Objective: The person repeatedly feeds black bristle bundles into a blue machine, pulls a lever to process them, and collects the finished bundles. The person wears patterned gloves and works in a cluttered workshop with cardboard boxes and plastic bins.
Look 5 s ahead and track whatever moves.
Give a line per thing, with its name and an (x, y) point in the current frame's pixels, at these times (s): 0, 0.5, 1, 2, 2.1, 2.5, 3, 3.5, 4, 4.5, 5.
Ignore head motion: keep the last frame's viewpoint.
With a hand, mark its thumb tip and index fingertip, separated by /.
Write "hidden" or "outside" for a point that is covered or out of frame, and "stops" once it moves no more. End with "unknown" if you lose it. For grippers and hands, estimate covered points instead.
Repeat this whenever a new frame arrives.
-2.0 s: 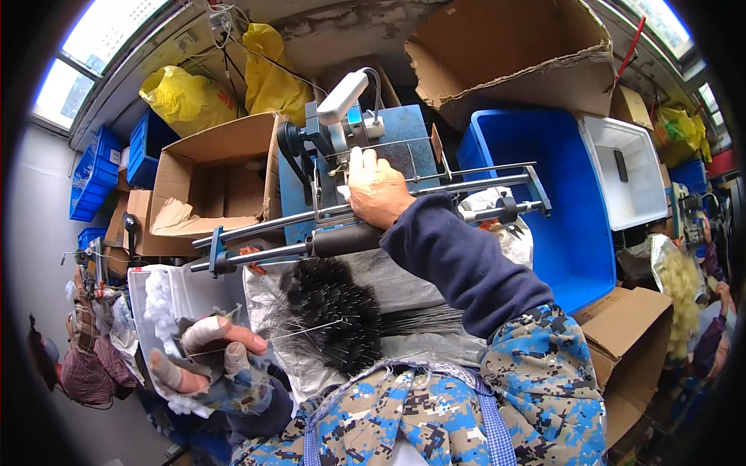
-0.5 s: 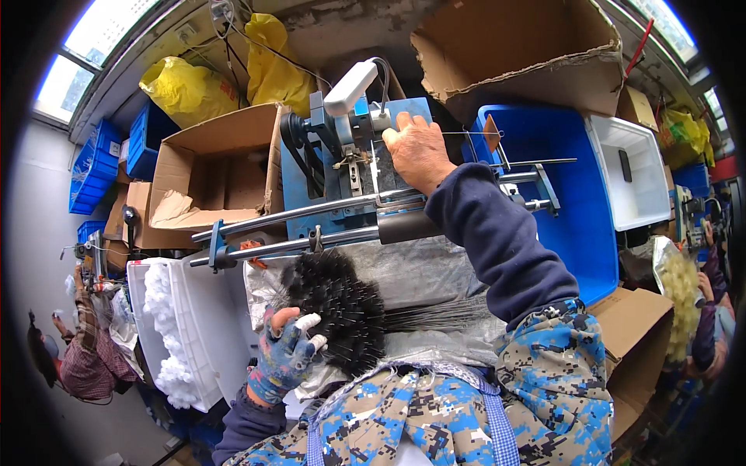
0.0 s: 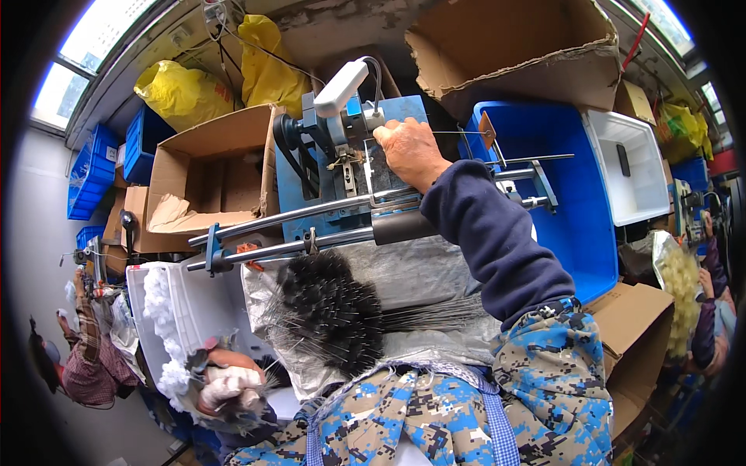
sliding carriage with black grip: (404, 226) (411, 225) (354, 233) (418, 221) (418, 221) (418, 221) (418, 221) (418, 221) (417, 222) (370, 231) (415, 223)
black bristle wire brush: (422, 133) (423, 131) (389, 136) hidden hidden hidden hidden hidden hidden hidden hidden
black bristle wire brush: hidden (262, 341) (302, 336) (344, 309) (343, 294) (436, 133) (428, 135) (427, 130) (426, 132) (393, 135) (442, 134)
left hand: (256, 387)/(249, 364) (218, 332)/(178, 297) (266, 317)/(225, 281) (323, 322)/(317, 297) (316, 322)/(305, 298) (316, 288)/(311, 269) (290, 288)/(273, 264) (268, 310)/(202, 278) (284, 302)/(232, 268) (281, 302)/(231, 273) (251, 294)/(205, 265)
right hand: (389, 144)/(385, 142) (407, 175)/(417, 147) (351, 181)/(368, 144) (362, 335)/(349, 301) (363, 311)/(343, 283) (399, 145)/(397, 141) (394, 147)/(394, 143) (390, 145)/(389, 142) (402, 179)/(414, 144) (361, 183)/(375, 143) (446, 148)/(443, 147)

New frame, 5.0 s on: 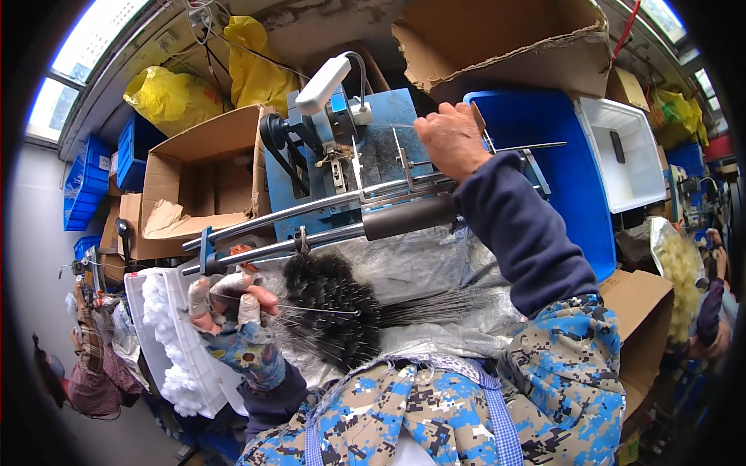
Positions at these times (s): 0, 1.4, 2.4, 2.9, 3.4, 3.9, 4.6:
sliding carriage with black grip: (407, 217) (407, 217) (407, 217) (401, 221) (368, 228) (402, 218) (402, 218)
black bristle wire brush: (287, 308) (412, 125) (412, 123) (408, 123) (383, 129) (421, 130) hidden
black bristle wire brush: hidden hidden (283, 316) (297, 314) (284, 321) (279, 326) (427, 131)
left hand: (240, 303)/(193, 276) (290, 294)/(290, 277) (237, 313)/(201, 281) (265, 306)/(211, 276) (253, 310)/(205, 283) (228, 312)/(201, 284) (286, 298)/(287, 279)
right hand: (429, 141)/(427, 139) (378, 141)/(374, 136) (374, 140)/(371, 133) (384, 172)/(395, 138) (358, 179)/(369, 140) (435, 144)/(431, 143) (382, 148)/(378, 143)

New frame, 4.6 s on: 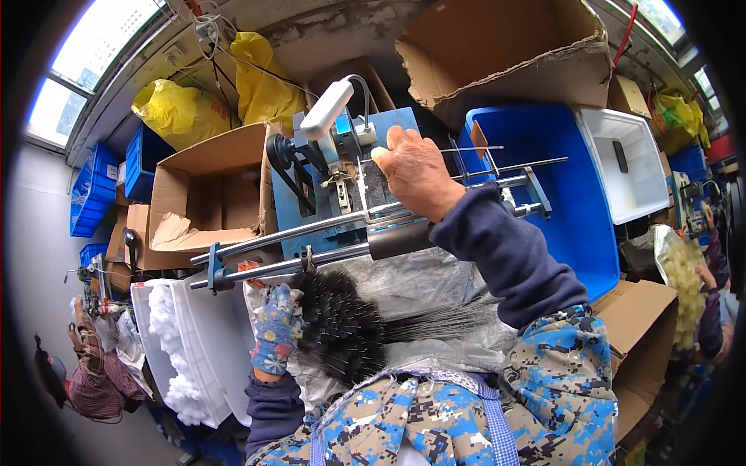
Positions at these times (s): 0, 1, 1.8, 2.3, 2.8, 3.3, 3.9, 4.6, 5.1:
sliding carriage with black grip: (404, 240) (404, 240) (354, 250) (413, 235) (413, 235) (413, 235) (413, 235) (412, 237) (353, 249)
black bristle wire brush: (436, 150) (425, 142) (379, 150) (425, 142) hidden hidden hidden hidden hidden
black bristle wire brush: hidden hidden hidden (244, 332) (343, 311) (426, 143) (427, 146) (423, 142) (378, 151)
left hand: (295, 310)/(297, 291) (296, 315)/(300, 291) (297, 320)/(304, 299) (223, 353)/(199, 331) (341, 334)/(312, 307) (304, 310)/(311, 284) (312, 308)/(319, 284) (324, 320)/(327, 292) (283, 311)/(268, 291)
right hand: (392, 167)/(389, 162) (393, 166)/(396, 144) (348, 201)/(359, 158) (436, 148)/(437, 142) (359, 346)/(335, 313) (392, 157)/(391, 154) (392, 160)/(390, 156) (401, 189)/(411, 157) (343, 199)/(359, 158)

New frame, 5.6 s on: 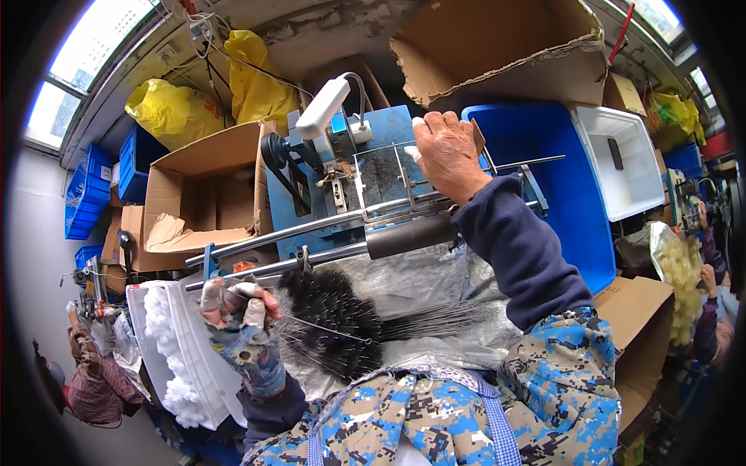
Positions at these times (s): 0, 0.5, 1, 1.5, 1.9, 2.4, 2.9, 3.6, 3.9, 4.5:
sliding carriage with black grip: (410, 235) (410, 235) (410, 235) (410, 235) (410, 235) (405, 238) (398, 241) (398, 241) (403, 240) (357, 248)
black bristle wire brush: (294, 318) (330, 308) (415, 142) (417, 143) (415, 141) (411, 148) (415, 143) (416, 139) (411, 142) (378, 150)
black bristle wire brush: hidden hidden hidden hidden (290, 331) (297, 338) (298, 340) (312, 341) (324, 339) (308, 343)
left hand: (254, 302)/(211, 272) (299, 305)/(277, 290) (292, 304)/(286, 282) (284, 322)/(269, 296) (256, 328)/(189, 306) (239, 327)/(197, 291) (249, 319)/(211, 285) (266, 318)/(234, 284) (284, 315)/(254, 279) (265, 317)/(238, 287)
right hand: (419, 154)/(417, 139) (365, 324)/(347, 297) (382, 156)/(379, 154) (383, 160)/(379, 156) (373, 157)/(368, 154) (393, 187)/(402, 150) (377, 157)/(376, 155) (387, 163)/(387, 149) (396, 190)/(403, 161) (352, 198)/(362, 160)

